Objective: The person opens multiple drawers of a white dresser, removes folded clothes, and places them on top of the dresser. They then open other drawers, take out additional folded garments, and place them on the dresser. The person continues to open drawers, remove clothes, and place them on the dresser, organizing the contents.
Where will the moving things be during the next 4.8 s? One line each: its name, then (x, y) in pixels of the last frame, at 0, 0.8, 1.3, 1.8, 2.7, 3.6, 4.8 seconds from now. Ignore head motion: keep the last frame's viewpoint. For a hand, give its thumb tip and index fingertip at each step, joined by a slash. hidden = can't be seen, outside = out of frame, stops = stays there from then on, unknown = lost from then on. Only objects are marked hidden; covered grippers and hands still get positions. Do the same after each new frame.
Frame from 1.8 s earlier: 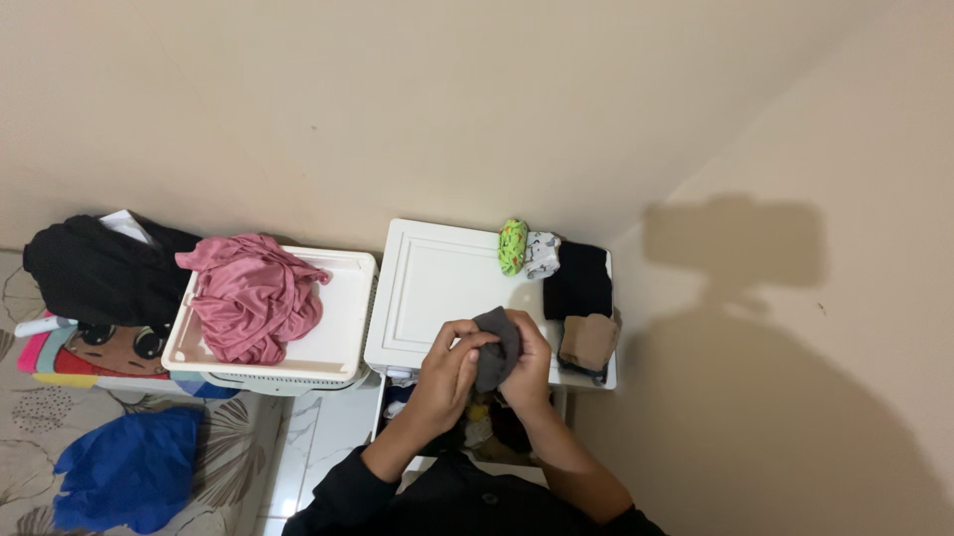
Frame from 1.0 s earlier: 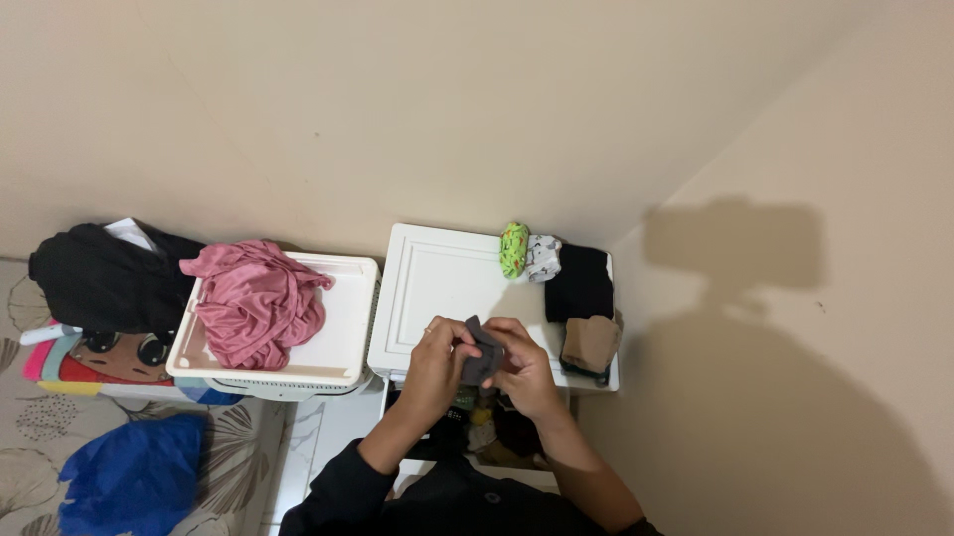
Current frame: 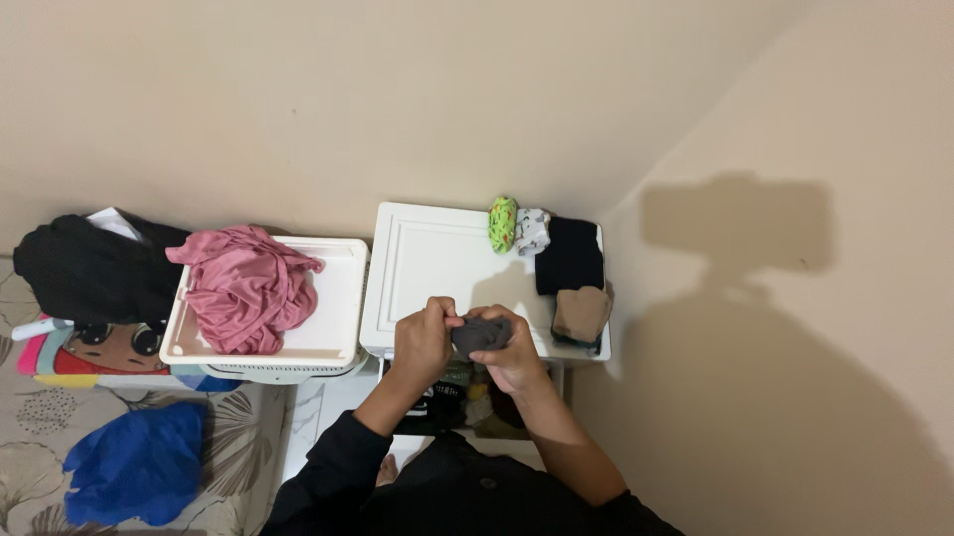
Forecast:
dark gray rolled garment: (480, 335) (481, 369) (500, 400) hidden hidden hidden hidden
tan folded garment: (581, 313) (581, 313) (581, 313) (581, 313) (581, 313) (490, 367) (510, 401)
dark green and gray folded garments: (575, 342) (575, 342) (575, 342) (575, 342) (575, 342) (461, 375) (422, 273)
left hand: (452, 313)/(451, 314) (457, 341)/(459, 337) (487, 379)/(487, 374) (484, 423)/(480, 390) (411, 439)/(401, 425) (455, 371)/(475, 366) (417, 376)/(415, 373)
right hand: (470, 358)/(480, 332) (479, 391)/(496, 362) (488, 412)/(511, 383) (485, 383)/(491, 393) (570, 223)/(600, 215) (494, 378)/(502, 344) (512, 412)/(521, 406)

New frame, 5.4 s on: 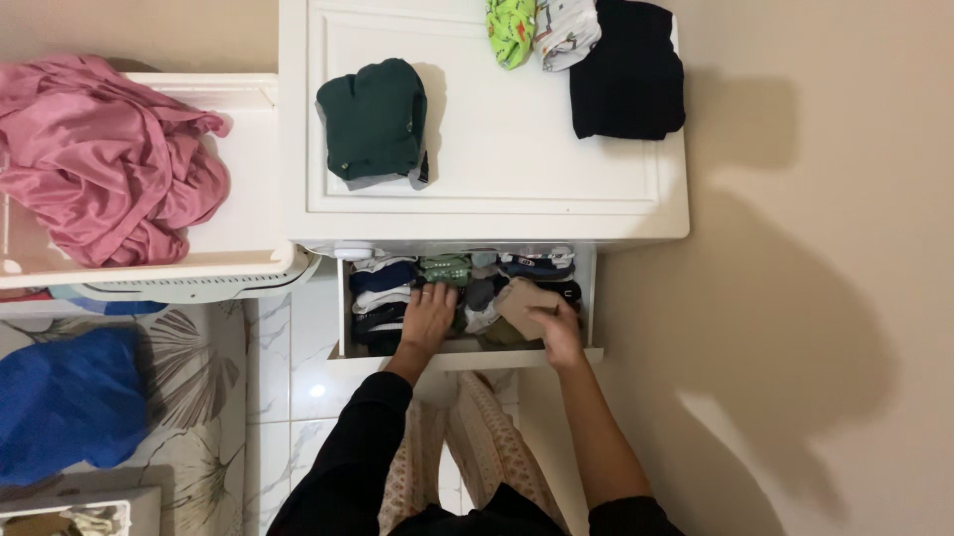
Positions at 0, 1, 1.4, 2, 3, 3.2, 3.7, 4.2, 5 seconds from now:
tan folded garment: (525, 305) (453, 332) (444, 324) (430, 328) hidden hidden hidden hidden hidden
left hand: (454, 319)/(453, 284) (436, 295)/(441, 282) (435, 308)/(432, 296) (379, 358)/(386, 341) (393, 303)/(394, 305) (395, 304)/(395, 306) (388, 338)/(391, 340) (398, 321)/(371, 325) (387, 319)/(377, 313)
right hand: (531, 310)/(533, 298) (463, 327)/(460, 319) (454, 322)/(453, 311) (452, 333)/(440, 314) (392, 366)/(379, 337) (394, 360)/(384, 337) (389, 334)/(390, 327) (402, 330)/(403, 324) (376, 324)/(358, 323)

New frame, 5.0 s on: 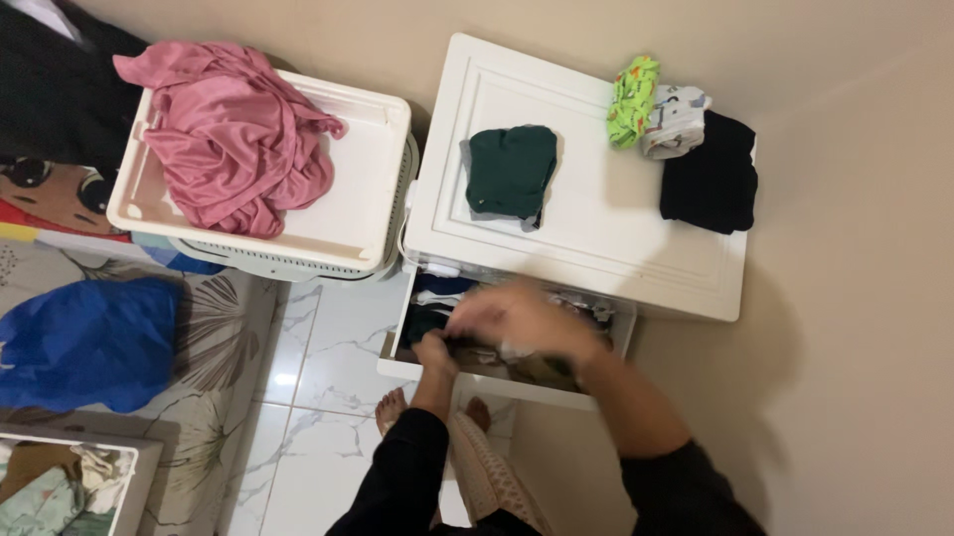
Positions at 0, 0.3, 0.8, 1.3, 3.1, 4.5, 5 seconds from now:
dark green and gray folded garments: (510, 173) (510, 173) (518, 281) (441, 351) hidden hidden hidden
white drawer with small rolled clothes: (510, 339) (510, 339) (510, 339) (510, 339) (510, 339) (511, 302) (516, 300)
left hand: (443, 326)/(431, 318) (451, 325)/(420, 329) (423, 300)/(432, 298) (431, 295)/(440, 319) (463, 345)/(446, 314) (440, 303)/(404, 275) (444, 278)/(414, 252)
right hand: (480, 328)/(465, 323) (505, 163)/(489, 102) (532, 297)/(530, 235) (441, 357)/(438, 319) (463, 315)/(433, 307) (603, 330)/(632, 328) (603, 317)/(622, 323)

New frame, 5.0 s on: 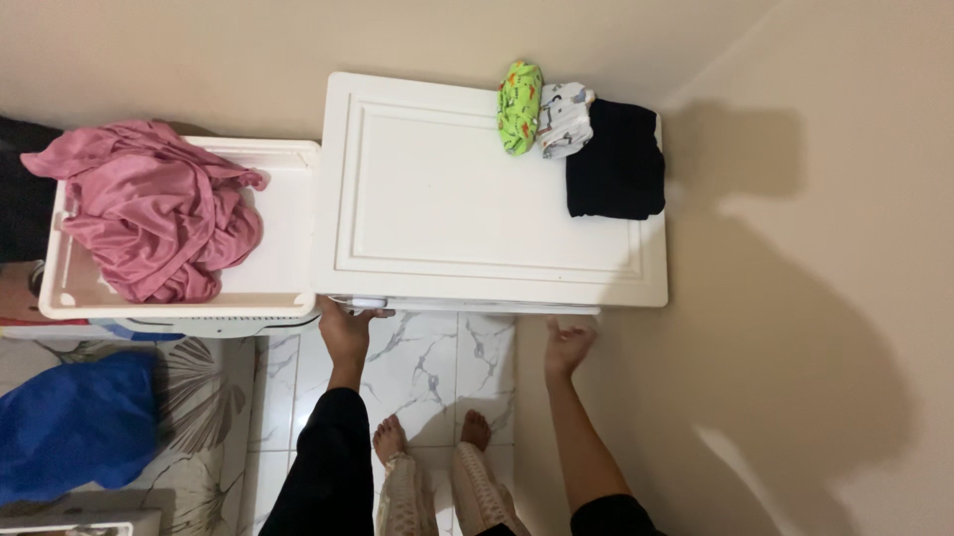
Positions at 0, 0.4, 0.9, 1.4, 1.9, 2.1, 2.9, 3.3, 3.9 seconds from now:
white drawer with long-necked dinosaur sticker: hidden hidden (464, 299) (463, 323) (459, 332) stops
left hand: (377, 301)/(344, 281) (372, 304)/(337, 286) (381, 345)/(368, 330) (385, 346)/(348, 338) (393, 361)/(357, 354) (396, 365)/(364, 353) (490, 309)/(492, 291) (491, 307)/(495, 294) (492, 298)/(491, 287)
right hand: (554, 307)/(573, 310) (533, 309)/(541, 316) (458, 300)/(467, 292) (458, 341)/(460, 331) (467, 355)/(460, 355) (501, 362)/(502, 358) (505, 326)/(522, 307) (501, 329)/(514, 321) (499, 321)/(515, 304)

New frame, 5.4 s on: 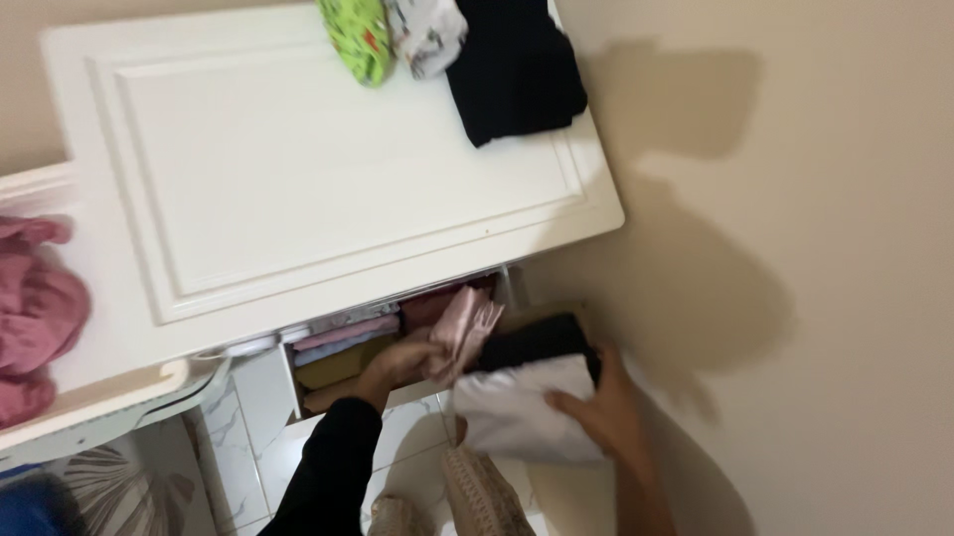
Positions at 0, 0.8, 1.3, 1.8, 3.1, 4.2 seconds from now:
pink satin folded cloth: (464, 332) (120, 185) (92, 163) (130, 199) stops
stack of white and black folded clothes: (529, 395) (225, 88) (212, 83) (244, 131) stops
maroon and pink folded clothes: (429, 310) (429, 310) (429, 310) (429, 310) (457, 315) (452, 389)
left hand: (443, 351)/(452, 340) (156, 220)/(73, 170) (174, 193)/(25, 177) (121, 401)/(31, 374) (302, 478)/(288, 457) (408, 446)/(434, 417)
right hand: (549, 399)/(585, 348) (279, 115)/(308, 113) (231, 99)/(347, 108) (443, 190)/(468, 181) (442, 325)/(439, 315) (452, 436)/(470, 408)

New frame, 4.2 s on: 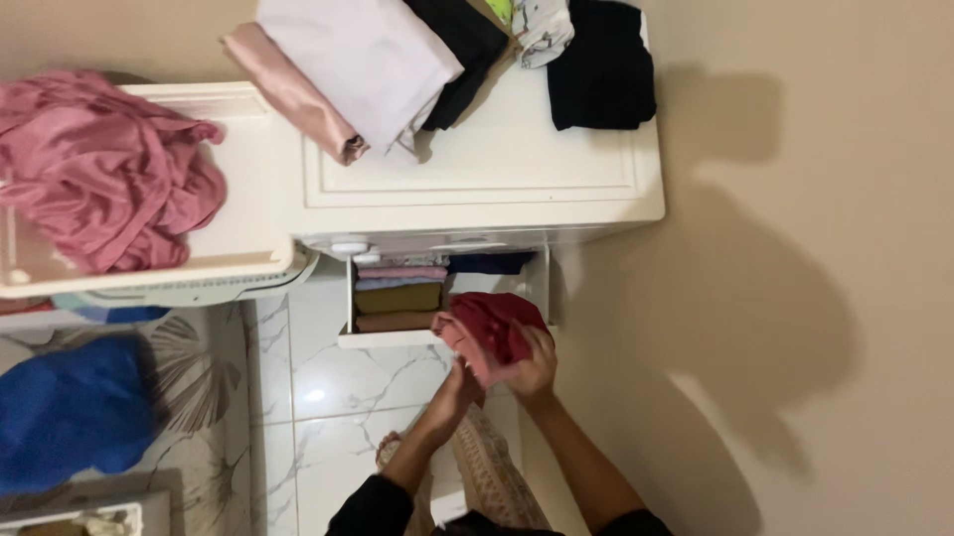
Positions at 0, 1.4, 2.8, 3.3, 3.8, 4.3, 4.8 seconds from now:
white drawer with long-necked dinosaur sticker: (447, 298) (447, 298) (447, 298) (447, 298) (449, 286) (456, 257) (462, 252)
maroon and pink folded clothes: (490, 335) (520, 149) (552, 140) (552, 140) (552, 140) hidden hidden
left hand: (451, 364)/(473, 351) (459, 184)/(432, 153) (109, 455)/(103, 438) (321, 388)/(313, 367) (378, 321)/(355, 311) (378, 269)/(360, 269) (385, 268)/(365, 265)
right hand: (490, 366)/(511, 346) (594, 117)/(645, 97) (189, 303)/(185, 268) (466, 367)/(470, 358) (528, 296)/(545, 290) (475, 267)/(476, 258) (460, 265)/(466, 264)

